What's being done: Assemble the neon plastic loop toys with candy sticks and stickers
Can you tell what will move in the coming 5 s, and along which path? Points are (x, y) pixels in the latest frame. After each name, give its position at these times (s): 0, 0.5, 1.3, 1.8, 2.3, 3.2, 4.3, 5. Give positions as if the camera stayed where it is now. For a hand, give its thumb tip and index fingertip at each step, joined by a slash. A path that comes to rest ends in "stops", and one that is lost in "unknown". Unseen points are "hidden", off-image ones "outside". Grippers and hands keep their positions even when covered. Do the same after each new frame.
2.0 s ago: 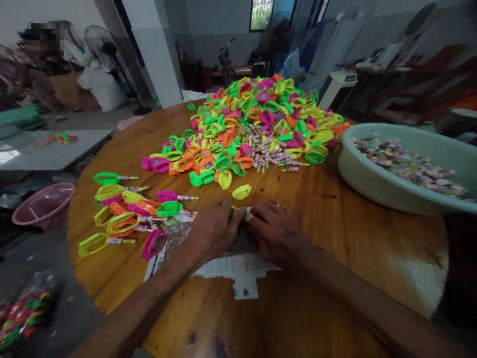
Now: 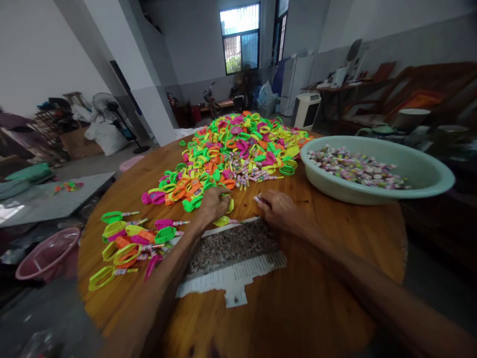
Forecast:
yellow plastic loop toy: (229, 205) (233, 210) (240, 220) (239, 222) (238, 224) (234, 222) (238, 222) (202, 222)
wrapped candy stick: (259, 200) (255, 223) (252, 225) (252, 225) (251, 225) (245, 221) hidden (216, 234)
left hand: (230, 199)/(233, 195) (201, 209)/(202, 209) (232, 213)/(235, 223) (229, 217)/(233, 224) (228, 222)/(235, 218) (235, 227)/(234, 229) (241, 220)/(238, 225) (210, 220)/(205, 227)
right hand: (260, 202)/(262, 208) (258, 229)/(259, 236) (257, 233)/(255, 236) (256, 235)/(253, 238) (255, 234)/(252, 239) (255, 240)/(252, 246) (257, 235)/(251, 241) (226, 211)/(232, 215)

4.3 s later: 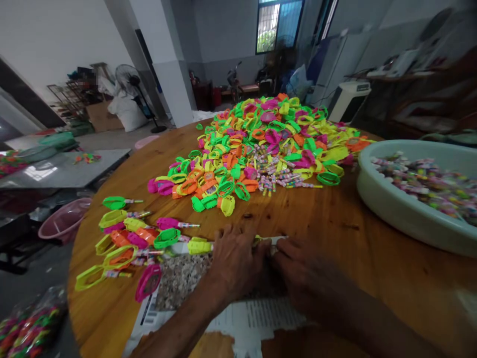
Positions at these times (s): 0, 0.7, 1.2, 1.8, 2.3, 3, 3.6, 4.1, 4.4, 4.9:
yellow plastic loop toy: (259, 239) (212, 231) (211, 225) (209, 217) stops
yellow plastic loop toy: (227, 205) (227, 205) (234, 213) (243, 238) (246, 248) (246, 249) (250, 244) hidden hidden hidden
wrapped candy stick: hidden (228, 253) hidden hidden hidden hidden hidden (179, 238) stops
wrapped candy stick: hidden hidden hidden (280, 185) (278, 218) (269, 267) (270, 256) (265, 252) (240, 246) (205, 249)
left hand: (264, 239)/(256, 242) (222, 232)/(214, 236) (219, 217)/(218, 211) (251, 242)/(250, 227) (250, 254)/(251, 246) (251, 255)/(253, 249) (262, 245)/(250, 248) (259, 243)/(251, 247) (229, 231)/(224, 235) (217, 227)/(218, 222)
right hand: (283, 265)/(274, 270) (245, 222)/(252, 228) (238, 213)/(243, 219) (275, 185)/(274, 189) (276, 216)/(282, 226) (274, 268)/(272, 273) (277, 272)/(271, 274) (278, 275)/(269, 274) (256, 214)/(260, 218) (251, 201)/(260, 205)

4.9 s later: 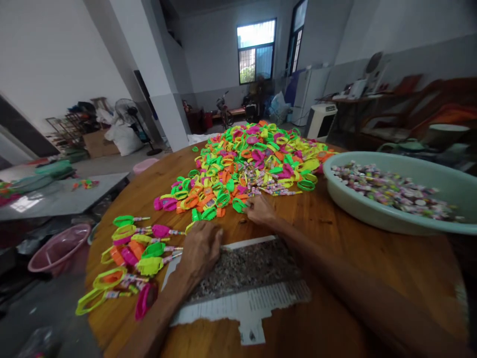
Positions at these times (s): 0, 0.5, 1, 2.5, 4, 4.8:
green plastic loop toy: (239, 206) (233, 225) (242, 240) (247, 246) (246, 243) (199, 247)
wrapped candy stick: (210, 249) (181, 253) (181, 253) (181, 253) (181, 253) hidden
wrapped candy stick: hidden hidden (265, 196) (258, 245) (253, 246) (214, 249)
left hand: (220, 231)/(220, 228) (240, 227)/(237, 220) (242, 246)/(245, 230) (248, 251)/(251, 245) (243, 250)/(246, 253) (201, 249)/(205, 237)
right hand: (246, 209)/(253, 212) (256, 224)/(261, 230) (267, 206)/(268, 204) (262, 254)/(260, 261) (262, 260)/(261, 263) (257, 204)/(256, 201)

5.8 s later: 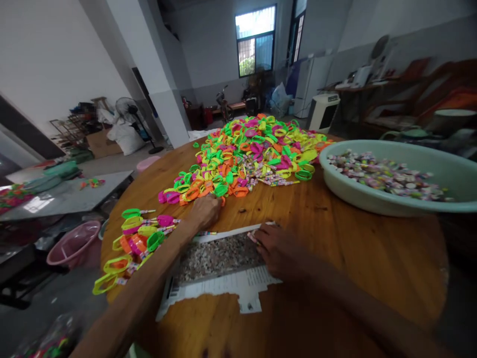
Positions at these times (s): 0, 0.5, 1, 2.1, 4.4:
green plastic loop toy: (193, 231) (190, 230) (190, 230) (190, 230) (162, 248)
orange plastic loop toy: (221, 200) (240, 227) (241, 231) (244, 227) (179, 242)
left hand: (219, 206)/(219, 208) (241, 234)/(240, 237) (244, 233)/(245, 233) (250, 226)/(245, 224) unknown
right hand: (260, 248)/(254, 245) (265, 246)/(260, 245) (261, 245)/(257, 247) (267, 247)/(257, 244) (169, 260)/(167, 232)

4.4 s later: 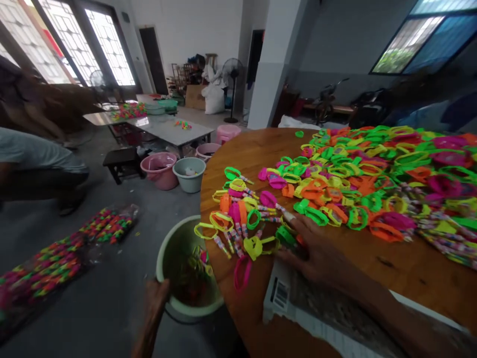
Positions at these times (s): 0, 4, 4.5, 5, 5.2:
right hand: (279, 252)/(281, 217) (405, 236)/(402, 233) (415, 239)/(408, 241) (470, 255)/(453, 250) outside/(465, 257)

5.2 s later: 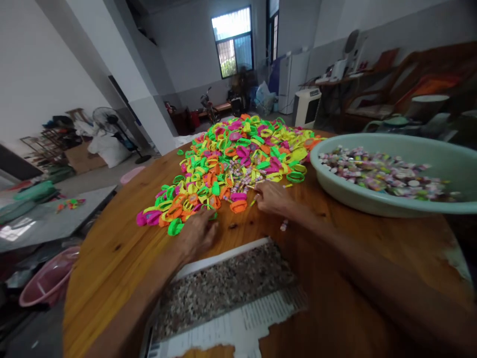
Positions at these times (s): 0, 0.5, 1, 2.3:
orange plastic loop toy: (238, 207) (240, 206) (230, 232) (234, 246)
wrapped candy stick: (284, 225) (304, 215) (308, 237) (237, 265)
left hand: (216, 224)/(219, 216) (245, 203)/(243, 204) (236, 229)/(240, 223) (221, 252)/(216, 257)
right hand: (260, 198)/(259, 196) (302, 226)/(303, 224) (326, 247)/(308, 238) (245, 275)/(244, 278)

